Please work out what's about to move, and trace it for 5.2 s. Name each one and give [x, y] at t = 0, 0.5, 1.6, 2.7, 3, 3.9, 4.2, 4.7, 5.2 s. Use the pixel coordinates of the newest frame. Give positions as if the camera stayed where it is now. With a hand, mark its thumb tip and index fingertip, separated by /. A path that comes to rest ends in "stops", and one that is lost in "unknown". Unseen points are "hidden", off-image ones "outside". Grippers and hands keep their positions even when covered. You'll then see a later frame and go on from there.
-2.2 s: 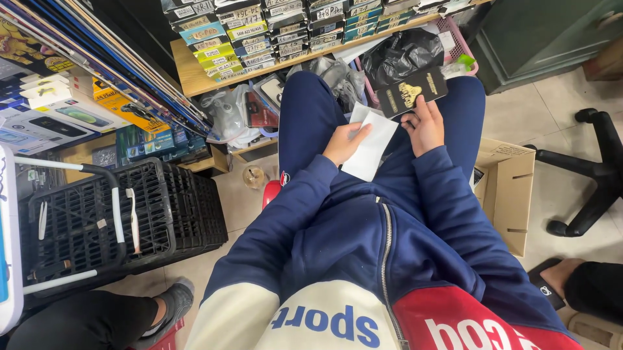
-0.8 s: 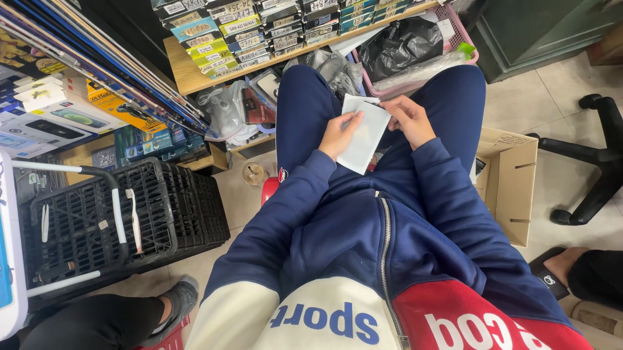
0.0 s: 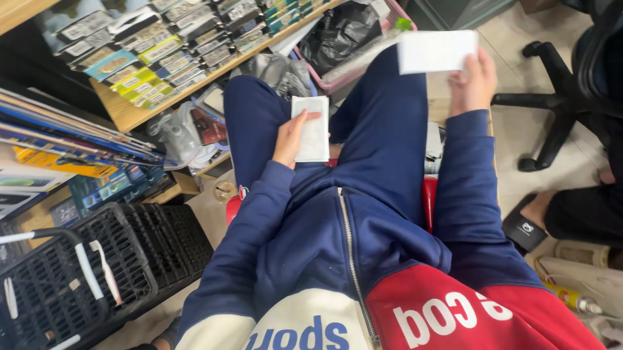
stack of white sleeves: [311, 129] [317, 130] [311, 131] [310, 116] [310, 113] [307, 109] [306, 108] stops
white protective sleeve: [438, 52] [440, 153] [437, 139] stops
white protective sleeve: [311, 129] [317, 130] [315, 130] [320, 136] [320, 137] [318, 135] stops
left hand: [307, 111]/[322, 115] [322, 114]/[335, 117] [317, 122]/[317, 106] [327, 124]/[326, 125] [328, 125]/[328, 127] [319, 116]/[322, 123] [321, 114]/[323, 124] [313, 112]/[316, 121] [316, 111]/[319, 121]
right hand: [468, 57]/[473, 46] [446, 159]/[454, 161] [335, 95]/[333, 89] [329, 98]/[327, 104] [327, 100]/[327, 105] [349, 78]/[347, 92] [345, 82]/[363, 53] [343, 80]/[338, 66] [331, 95]/[324, 79]

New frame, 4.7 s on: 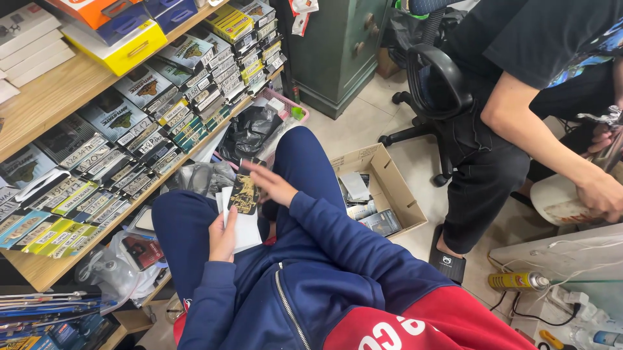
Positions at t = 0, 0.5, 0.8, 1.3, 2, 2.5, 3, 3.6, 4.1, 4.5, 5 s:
stack of white sleeves: [224, 202] [224, 202] [219, 203] [217, 205] [214, 204] [210, 205] [216, 202] [218, 202] [220, 201] [220, 200] [212, 204]
black screen protector with gold figure and lettering: [248, 186] [250, 187] [245, 185] [242, 183] [235, 178] [231, 182] [243, 184] [244, 184] [246, 183] [247, 185] [238, 182]
left hand: [236, 204]/[242, 211] [237, 204]/[243, 210] [232, 204]/[240, 210] [232, 203]/[240, 207] [227, 202]/[236, 208] [223, 203]/[232, 207] [231, 201]/[240, 205] [233, 200]/[243, 207] [236, 203]/[245, 210] [234, 204]/[244, 204] [226, 199]/[237, 205]
right hand: [249, 172]/[243, 163] [244, 187]/[236, 175] [239, 206]/[228, 197] [243, 204]/[232, 191] [246, 201]/[239, 204] [246, 211]/[231, 201] [252, 175]/[246, 162] [240, 196]/[230, 187] [240, 209]/[227, 199] [250, 178]/[252, 151] [245, 195]/[239, 197]

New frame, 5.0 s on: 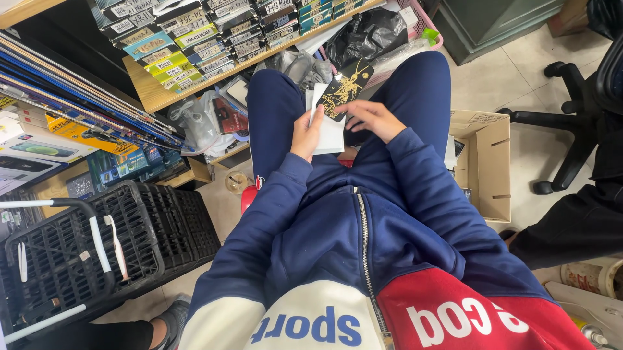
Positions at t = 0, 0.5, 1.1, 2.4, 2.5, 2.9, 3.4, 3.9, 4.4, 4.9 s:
right hand: [349, 106]/[339, 106] [346, 110]/[337, 97] [369, 83]/[374, 61] [343, 111]/[333, 100] [351, 98]/[347, 79] [340, 118]/[330, 101] [364, 87]/[380, 61] [354, 96]/[352, 76] [359, 94]/[382, 61] [340, 123]/[328, 117]

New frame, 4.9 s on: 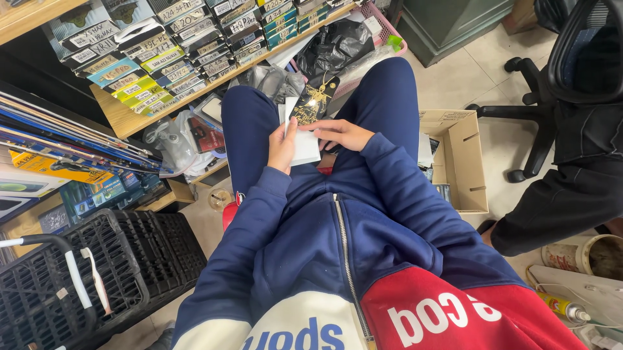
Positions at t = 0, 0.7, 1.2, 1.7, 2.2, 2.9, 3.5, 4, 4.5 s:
stack of white sleeves: [283, 114] [287, 114] [285, 112] [297, 112] [302, 112] [298, 113] [298, 112] [297, 111] [289, 112]
white protective sleeve: [303, 137] [303, 140] [300, 142] [311, 143] [316, 140] [315, 139] [315, 136] [316, 136] [310, 133]
black screen protector with gold figure and lettering: [314, 102] [320, 102] [316, 96] [331, 102] [334, 105] [331, 105] [331, 104] [330, 103] [321, 98]
left hand: [296, 118]/[303, 126] [299, 121]/[305, 123] [295, 120]/[303, 124] [310, 116]/[316, 128] [315, 118]/[321, 124] [314, 118]/[320, 130] [308, 119]/[317, 119] [309, 119]/[317, 118] [303, 113]/[312, 121]
right hand: [314, 132]/[303, 127] [314, 132]/[303, 118] [316, 127]/[303, 119] [329, 100]/[329, 75] [335, 99]/[340, 72] [326, 107]/[327, 86] [327, 110]/[322, 90] [341, 95]/[354, 72] [326, 110]/[319, 104]

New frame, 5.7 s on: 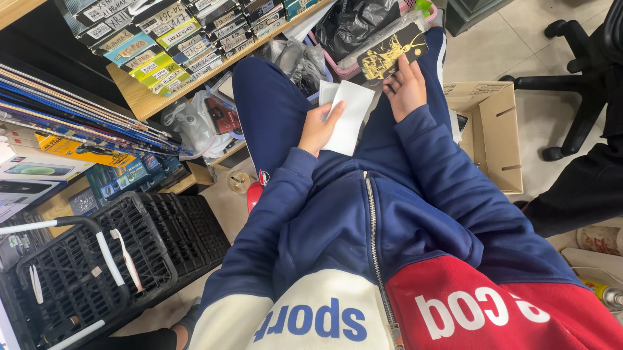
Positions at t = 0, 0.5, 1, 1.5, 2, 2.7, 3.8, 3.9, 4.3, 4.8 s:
stack of white sleeves: [328, 94] [327, 93] [327, 93] [326, 93] [343, 120] stops
white protective sleeve: [347, 118] [347, 116] [346, 117] [351, 111] [500, 92] [453, 129] stops
black screen protector with gold figure and lettering: [392, 53] [372, 63] [361, 80] hidden hidden hidden hidden hidden hidden hidden
right hand: [402, 56]/[398, 58] [378, 66]/[372, 65] [372, 74]/[372, 55] [358, 87]/[360, 72] [517, 103]/[520, 101] [456, 149]/[457, 148] [364, 82]/[360, 82] [366, 77]/[357, 88] [357, 91]/[356, 91] [367, 75]/[368, 86]

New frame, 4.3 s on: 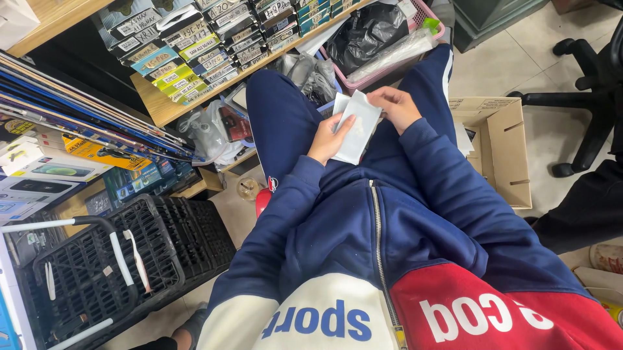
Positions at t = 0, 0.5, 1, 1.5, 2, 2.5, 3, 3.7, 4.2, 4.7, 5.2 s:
stack of white sleeves: [354, 128] [353, 127] [345, 127] [341, 125] [342, 129] [338, 127] stops
black screen protector with gold emblem: hidden [367, 94] [365, 94] [398, 72] [362, 94] [360, 92] [361, 93] [360, 93] [359, 91] [354, 90] [354, 90]
left hand: [358, 117]/[360, 118] [349, 115]/[353, 119] [350, 113]/[350, 114] [343, 110]/[343, 109] [344, 109]/[346, 112] [339, 109]/[343, 112] [341, 110]/[346, 110] [341, 107]/[345, 108] stops
right hand: [367, 98]/[366, 98] [378, 83]/[378, 94] [374, 82]/[370, 89] [407, 67]/[398, 80] [368, 91]/[381, 74] [349, 103]/[338, 96] [345, 120]/[334, 105] [353, 102]/[347, 89] [350, 114]/[337, 103] [346, 122]/[336, 108] [355, 103]/[350, 84]

